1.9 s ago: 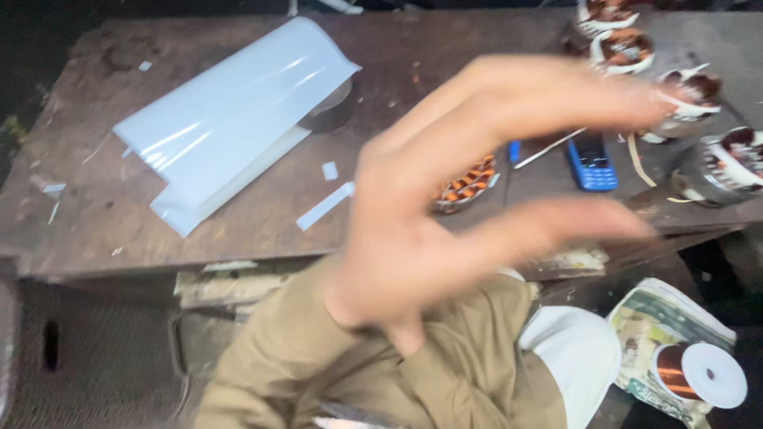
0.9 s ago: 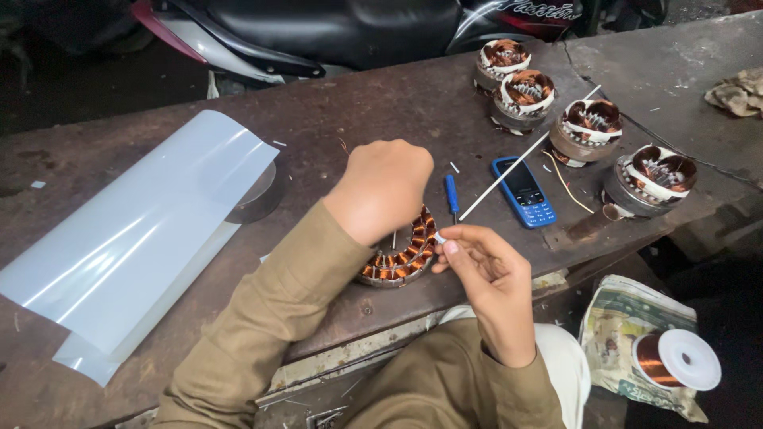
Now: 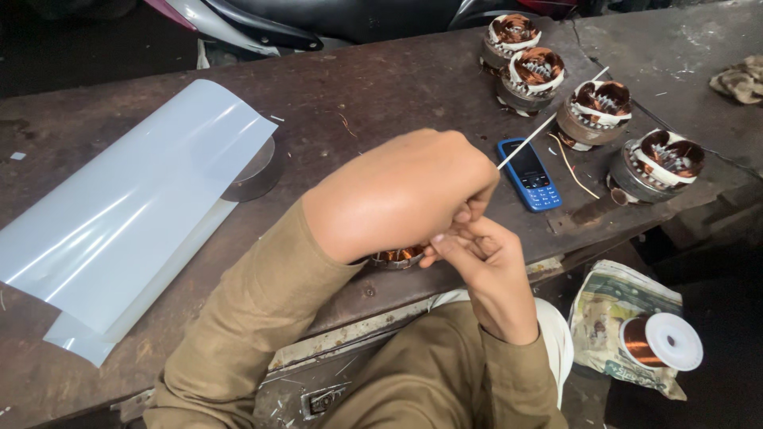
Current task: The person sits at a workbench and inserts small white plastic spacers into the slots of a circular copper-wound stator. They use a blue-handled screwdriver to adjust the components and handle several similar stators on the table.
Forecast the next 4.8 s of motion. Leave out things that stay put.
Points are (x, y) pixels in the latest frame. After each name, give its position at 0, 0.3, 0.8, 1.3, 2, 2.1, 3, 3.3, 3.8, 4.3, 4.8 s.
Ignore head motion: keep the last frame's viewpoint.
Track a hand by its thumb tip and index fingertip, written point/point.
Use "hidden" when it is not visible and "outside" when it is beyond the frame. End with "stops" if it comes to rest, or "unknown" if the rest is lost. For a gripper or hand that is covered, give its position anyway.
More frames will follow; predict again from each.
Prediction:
flat copper-wound stator with shaft: (396, 250) (387, 250) (382, 246) (362, 246) (352, 248) (353, 247) (363, 244) (360, 243) (384, 252) (395, 236) (391, 227)
left hand: (469, 211)/(456, 206) (472, 206)/(458, 201) (476, 184)/(465, 184) (454, 181)/(457, 179) (441, 183)/(447, 176) (442, 181)/(446, 176) (440, 175)/(445, 173) (417, 196)/(425, 181) (430, 214)/(427, 211) (415, 234)/(414, 229) (402, 236)/(404, 226)
right hand: (438, 237)/(433, 230) (433, 242)/(427, 237) (419, 248)/(412, 236) (392, 244)/(393, 231) (405, 245)/(397, 233) (404, 247)/(395, 234) (408, 249)/(401, 224) (399, 251)/(407, 194) (396, 247)/(431, 188) (408, 248)/(434, 191) (405, 246)/(434, 204)

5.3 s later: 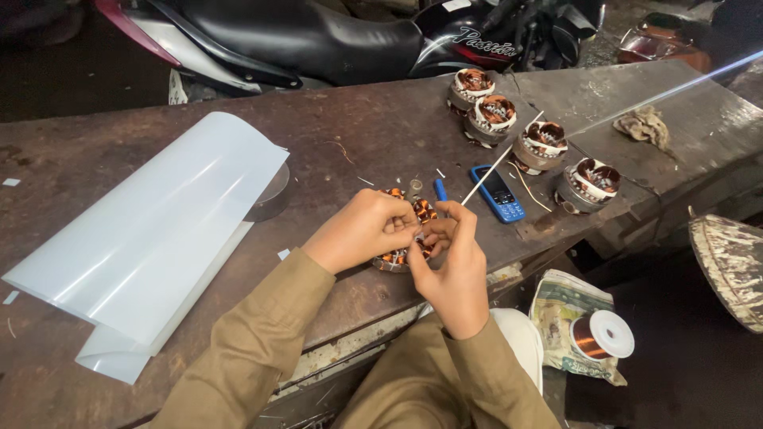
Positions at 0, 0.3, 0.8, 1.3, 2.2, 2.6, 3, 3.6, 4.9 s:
left hand: (414, 232)/(410, 225) (412, 230)/(412, 224) (417, 231)/(411, 225) (421, 225)/(420, 219) stops
right hand: (413, 240)/(443, 204) (417, 239)/(440, 208) (423, 239)/(445, 216) (425, 237)/(455, 222) (426, 239)/(452, 227) (427, 238)/(455, 226) (421, 240)/(448, 235) (421, 241)/(446, 236) (417, 248)/(435, 237)

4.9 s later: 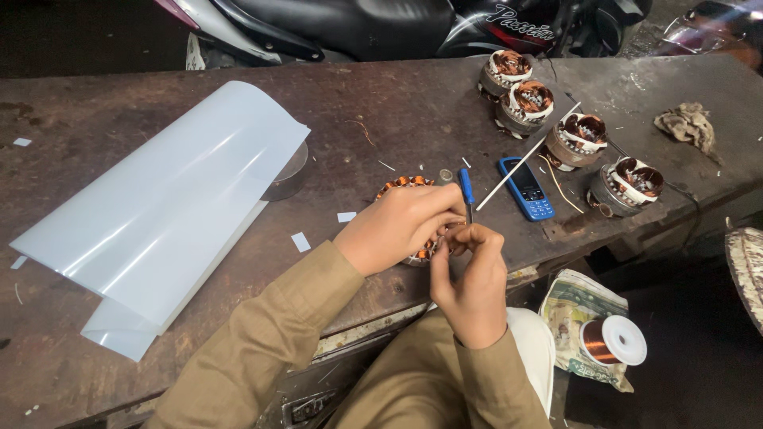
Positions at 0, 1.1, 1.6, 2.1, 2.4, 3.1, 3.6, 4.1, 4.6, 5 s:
small white plastic spacer: hidden (446, 234) (446, 234) (433, 234) hidden hidden hidden (442, 228) (431, 234) (426, 229)
left hand: (453, 219)/(454, 211) (441, 237)/(459, 215) (435, 222)/(445, 211) (433, 227)/(443, 217) (438, 227)/(438, 219) (431, 231)/(439, 221) (431, 233)/(438, 221) (429, 235)/(437, 223) (419, 232)/(429, 221) (415, 228)/(427, 217)
right hand: (441, 244)/(463, 235) (448, 237)/(482, 228) (444, 238)/(474, 238) (434, 239)/(459, 237) (430, 237)/(451, 235) (440, 239)/(453, 226) (437, 236)/(465, 231) (437, 236)/(464, 224) (434, 237)/(463, 220) (427, 233)/(455, 224)

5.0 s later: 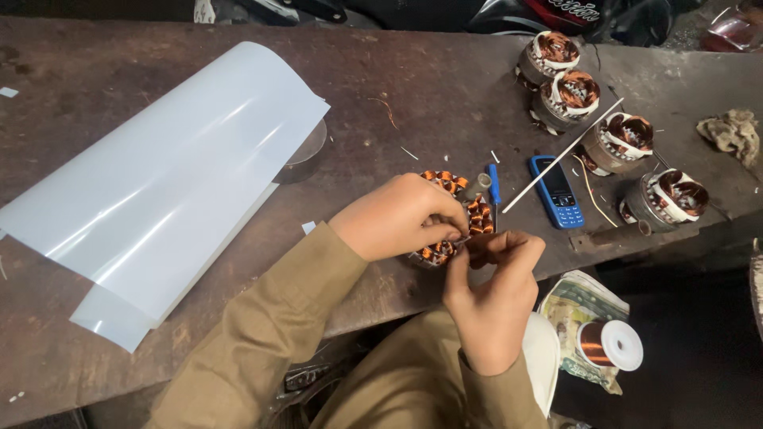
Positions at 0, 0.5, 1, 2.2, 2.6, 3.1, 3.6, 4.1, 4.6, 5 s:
small white plastic spacer: (460, 241) (469, 237) (467, 232) (465, 230) (471, 232) (473, 229) (468, 227) (463, 226) hidden hidden
flat copper-wound stator with shaft: (449, 219) (446, 212) (449, 207) (450, 204) (450, 204) (450, 206) (452, 210) (453, 192) (450, 196) (456, 202)
left hand: (448, 237)/(462, 226) (449, 231)/(463, 222) (454, 228)/(466, 217) (465, 222)/(472, 213) (470, 222)/(476, 212) (470, 223)/(476, 210) (481, 229)/(486, 220) (470, 207)/(483, 199) (463, 215)/(472, 209) (456, 227)/(468, 221)
right hand: (461, 246)/(495, 243) (470, 241)/(512, 230) (466, 240)/(501, 244) (470, 238)/(499, 232) (470, 235)/(498, 229) (470, 236)/(505, 227) (475, 244)/(510, 241) (463, 238)/(496, 252) (458, 238)/(481, 255) (466, 241)/(491, 250)

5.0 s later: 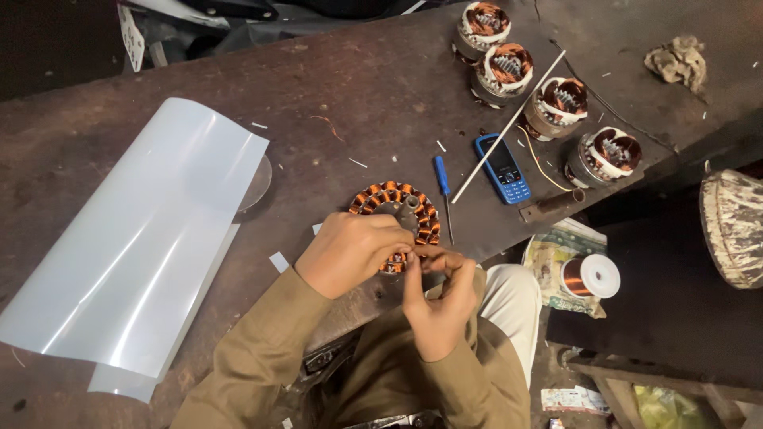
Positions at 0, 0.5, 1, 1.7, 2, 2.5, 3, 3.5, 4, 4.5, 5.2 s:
left hand: (399, 250)/(409, 242) (411, 247)/(418, 239) (417, 250)/(422, 243) (403, 300)/(431, 268) (414, 294)/(436, 265) (398, 276)/(407, 243) (416, 262)/(419, 250) (420, 260)/(419, 245) (418, 261)/(419, 250) (422, 282)/(422, 264) (418, 278)/(419, 266)
right hand: (412, 257)/(434, 264) (425, 275)/(432, 272) (430, 288)/(426, 265) (486, 320)/(489, 300) (480, 338)/(485, 317) (462, 337)/(463, 321) (464, 333)/(464, 318) (464, 334)/(464, 318) (465, 334)/(466, 317) (471, 330)/(470, 316) (471, 249)/(475, 233)

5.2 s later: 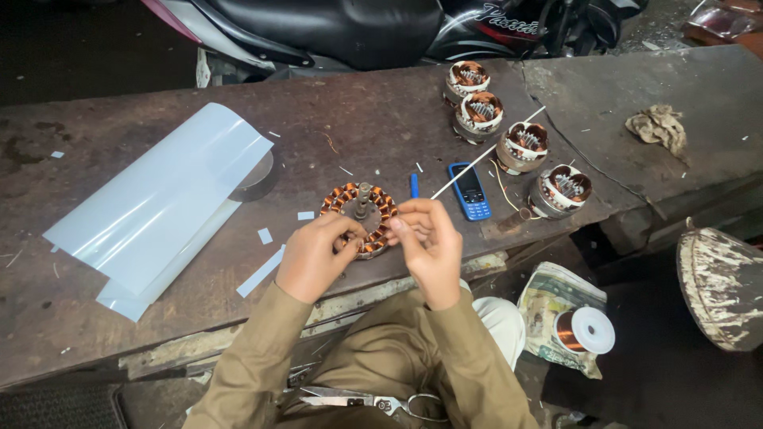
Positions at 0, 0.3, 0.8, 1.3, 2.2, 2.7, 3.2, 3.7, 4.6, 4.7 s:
left hand: (357, 244)/(358, 234) (351, 239)/(352, 229) (358, 268)/(357, 258) (370, 267)/(379, 272) (369, 262)/(381, 264) (381, 273)/(379, 263) (351, 228)/(350, 223) (339, 253)/(341, 251) (389, 239)/(385, 237) (403, 245)/(399, 243)
right hand: (396, 220)/(401, 208) (409, 240)/(415, 229) (387, 256)/(379, 264) (389, 235)/(383, 245) (411, 272)/(395, 292) (380, 248)/(381, 257) (388, 239)/(382, 247) (388, 236)/(387, 242) (371, 262)/(363, 256) (378, 268)/(373, 255)

